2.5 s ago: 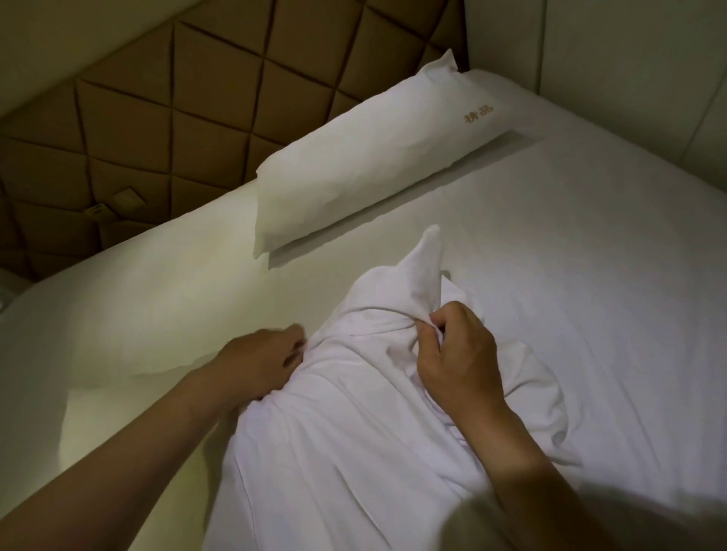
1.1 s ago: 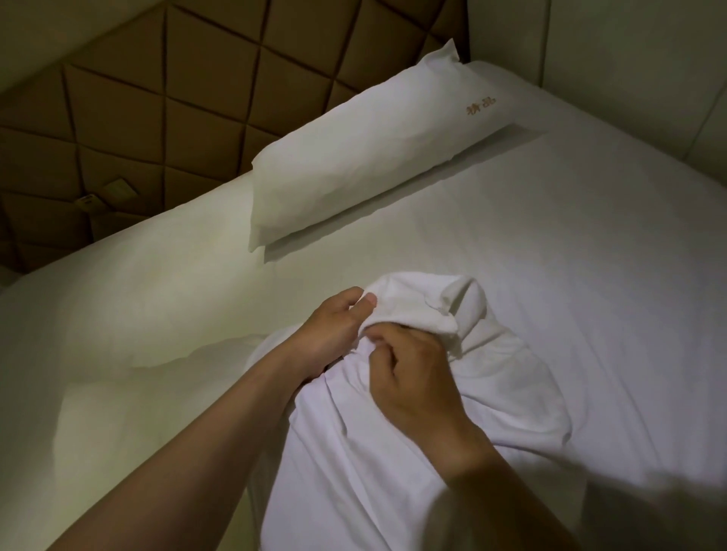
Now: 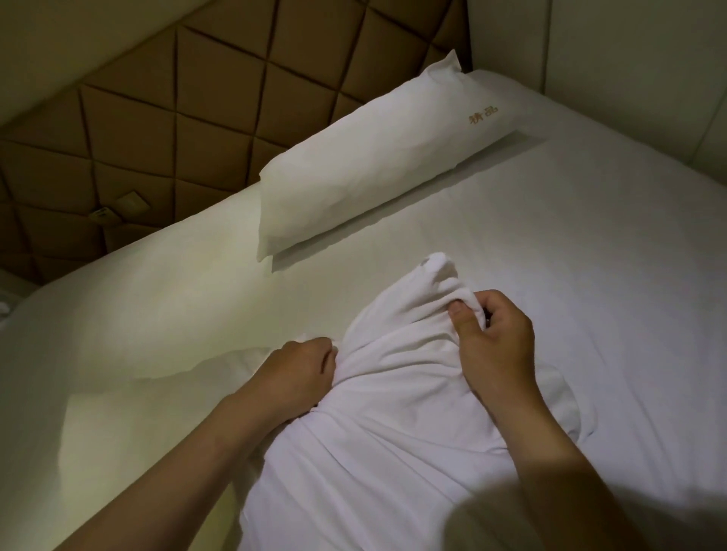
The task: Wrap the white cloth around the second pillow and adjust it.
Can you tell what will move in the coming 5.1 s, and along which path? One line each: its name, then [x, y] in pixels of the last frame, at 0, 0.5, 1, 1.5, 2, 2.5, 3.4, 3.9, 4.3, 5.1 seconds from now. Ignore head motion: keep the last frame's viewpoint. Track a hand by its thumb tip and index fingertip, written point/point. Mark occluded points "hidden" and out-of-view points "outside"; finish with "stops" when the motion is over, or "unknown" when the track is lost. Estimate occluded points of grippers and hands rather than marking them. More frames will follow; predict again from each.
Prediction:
white cloth pillowcase: [392, 426] [406, 413] [406, 414] [397, 421] [407, 418] [399, 422] [405, 424] [413, 419] [416, 409] [389, 381]
off-white bare pillow: [136, 426] [253, 466] [153, 403] [158, 406] [162, 407] [158, 405] [160, 400] [257, 460] [271, 452] [261, 439]
left hand: [332, 352]/[320, 370] [415, 261]/[427, 253] [406, 299]/[388, 307] [390, 291]/[372, 292] [408, 290]/[386, 304] [374, 306]/[386, 318] [348, 354]/[360, 350] [446, 312]/[431, 300] [425, 280]/[424, 284] [379, 222]/[382, 229]
right hand: [455, 299]/[457, 312] [443, 303]/[448, 321] [449, 295]/[458, 299] [399, 346]/[403, 344] [438, 309]/[443, 331] [433, 317]/[431, 312] [453, 304]/[449, 324] [459, 301]/[448, 316] [461, 292]/[469, 289] [450, 336]/[461, 372]

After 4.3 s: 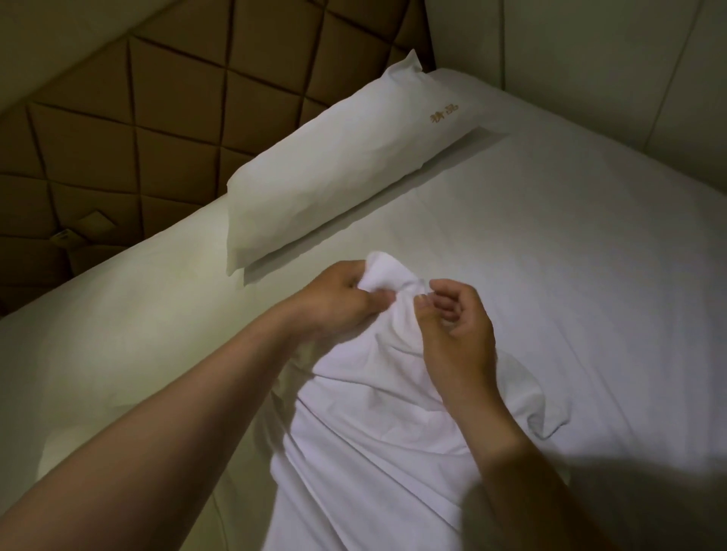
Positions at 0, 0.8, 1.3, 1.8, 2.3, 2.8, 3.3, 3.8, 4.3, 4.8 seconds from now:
white cloth pillowcase: [386, 420] [358, 394] [364, 423] [344, 429] [363, 431] [382, 456] [381, 464] [358, 482] [386, 485] [365, 462]
off-white bare pillow: [233, 483] [223, 469] [106, 434] [68, 459] [60, 472] [103, 486] [143, 535] [96, 523] [138, 531] [119, 524]
left hand: [389, 287]/[389, 290] [338, 230]/[342, 237] [391, 291]/[382, 301] [236, 362]/[228, 387] [194, 375]/[201, 387] [226, 379]/[232, 397] [243, 486]/[279, 493] [165, 518]/outside outside outside/[239, 550]
right hand: [424, 296]/[433, 293] [417, 342]/[433, 377] [371, 327]/[385, 312] [404, 309]/[415, 315] [452, 290]/[451, 307] [468, 286]/[485, 309] [465, 281]/[493, 286] [470, 280]/[498, 294] [482, 291]/[514, 298] [473, 284]/[503, 292]

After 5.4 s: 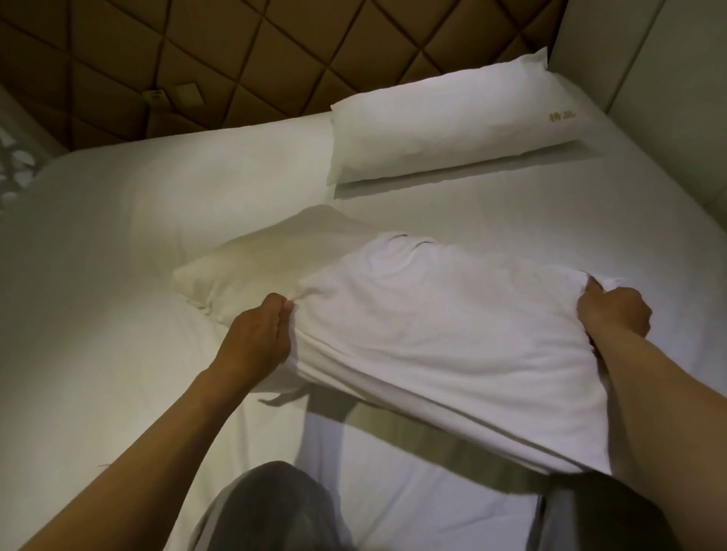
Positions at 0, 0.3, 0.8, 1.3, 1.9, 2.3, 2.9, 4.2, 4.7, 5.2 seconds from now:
white cloth pillowcase: [454, 347] [450, 344] [468, 372] [444, 381] [469, 270] [463, 259] [468, 292] [468, 283] [460, 295] [478, 286]
off-white bare pillow: [273, 267] [273, 279] [277, 295] [270, 299] [304, 252] [335, 260] [360, 254] [362, 236] [358, 235] [398, 300]
left hand: [286, 305]/[281, 316] [267, 335]/[259, 345] [463, 286]/[456, 268] [508, 340]/[492, 311] [471, 175]/[460, 171] [576, 314]/[561, 279] [525, 280]/[527, 254] [534, 239]/[517, 242] [513, 281]/[493, 277] [560, 256]/[519, 260]
right hand: [590, 275]/[606, 298] [592, 271]/[605, 293] [557, 230]/[568, 241] [543, 245]/[548, 260] [553, 237]/[548, 239] [579, 285]/[586, 284] [569, 300]/[572, 282] [531, 260]/[516, 288] [539, 281]/[544, 298] [533, 271]/[532, 282]

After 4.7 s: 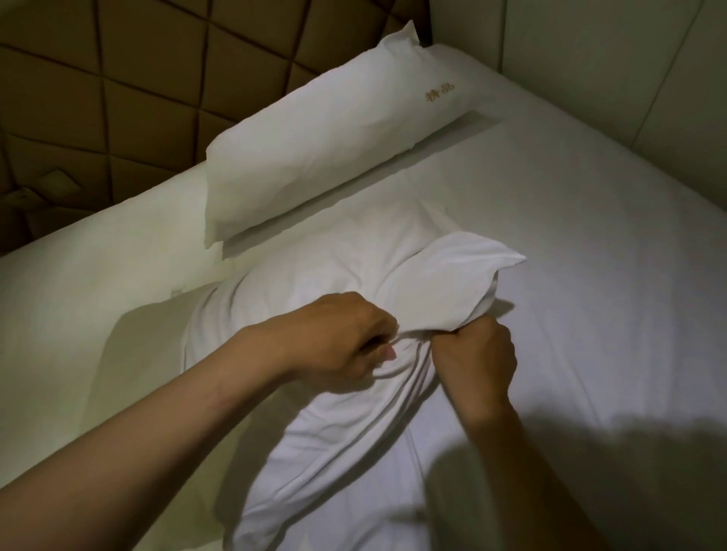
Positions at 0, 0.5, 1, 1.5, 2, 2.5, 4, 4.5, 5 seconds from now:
white cloth pillowcase: [335, 381] [357, 358] [366, 348] [358, 353] [353, 368] [361, 305] [367, 365] [369, 375] [382, 376]
off-white bare pillow: [136, 364] [230, 435] [250, 427] [169, 324] [158, 335] [162, 333] [160, 346] [162, 354] [163, 357]
left hand: [394, 344]/[364, 349] [450, 287]/[401, 307] [424, 269]/[422, 265] [422, 257]/[428, 247] [417, 322]/[392, 312] [391, 369]/[379, 374] [467, 335]/[472, 316] [408, 287]/[413, 287] [377, 281]/[364, 261]
right hand: [445, 318]/[452, 344] [430, 309]/[433, 325] [421, 302]/[425, 335] [419, 346]/[436, 373] [431, 298]/[440, 299] [455, 299]/[456, 310] [508, 285]/[494, 309] [434, 320]/[455, 326] [469, 295]/[475, 304]

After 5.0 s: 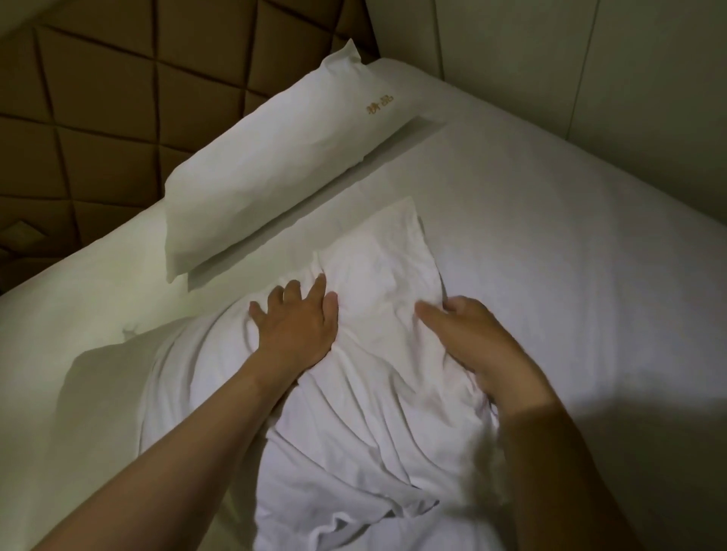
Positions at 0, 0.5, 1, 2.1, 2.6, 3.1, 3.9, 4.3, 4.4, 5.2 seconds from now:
white cloth pillowcase: [341, 392] [310, 395] [319, 402] [328, 407] [316, 389] [314, 410] [305, 421] [309, 446] [320, 451] [328, 415]
off-white bare pillow: [102, 403] [75, 409] [75, 456] [74, 413] [67, 366] [69, 416] [49, 507] [64, 493] [73, 492] [92, 389]
left hand: [329, 297]/[318, 277] [192, 332]/[165, 334] [187, 349]/[193, 363] [200, 309]/[191, 318] [184, 302]/[186, 301] [173, 323]/[171, 327] [88, 508]/[136, 510] [106, 533]/outside outside [176, 322]/[179, 326]
right hand: [412, 300]/[426, 307] [391, 308]/[418, 310] [390, 310]/[424, 309] [429, 314]/[458, 292] [440, 319]/[464, 337] [434, 324]/[463, 339] [445, 289]/[474, 283] [476, 321]/[502, 340] [477, 332]/[502, 362] [419, 252]/[451, 283]

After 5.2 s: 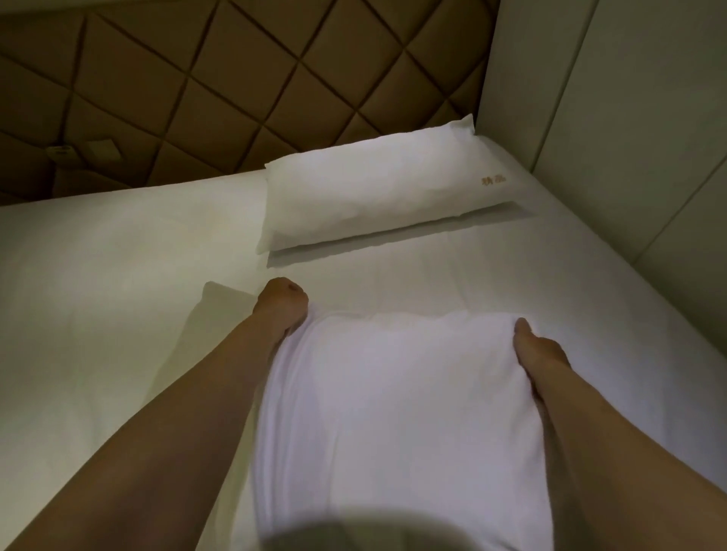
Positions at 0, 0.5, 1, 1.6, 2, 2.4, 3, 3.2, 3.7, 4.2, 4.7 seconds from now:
white cloth pillowcase: [403, 426] [394, 411] [393, 387] [394, 288] [379, 332] [383, 411] [349, 424] [337, 431] [358, 402] [349, 406] [334, 424]
off-white bare pillow: [210, 329] [214, 315] [178, 301] [120, 278] [76, 361] [93, 462] [156, 524] [142, 538] [184, 517] [325, 424] [325, 424]
left hand: [290, 297]/[296, 303] [288, 297]/[294, 292] [251, 269]/[262, 259] [240, 275]/[235, 286] [251, 336]/[245, 357] [249, 441]/[236, 457] [116, 431]/[121, 442] [151, 452]/[138, 464] [215, 299]/[211, 319] [183, 314]/[189, 328] [150, 366]/[151, 379]
right hand: [520, 318]/[528, 351] [524, 314]/[532, 342] [544, 242]/[554, 263] [534, 257]/[526, 269] [559, 252]/[561, 223] [332, 386]/[342, 376] [302, 418]/[329, 424] [331, 359]/[347, 357] [349, 319]/[367, 293] [350, 325]/[367, 300] [395, 344]/[407, 318]

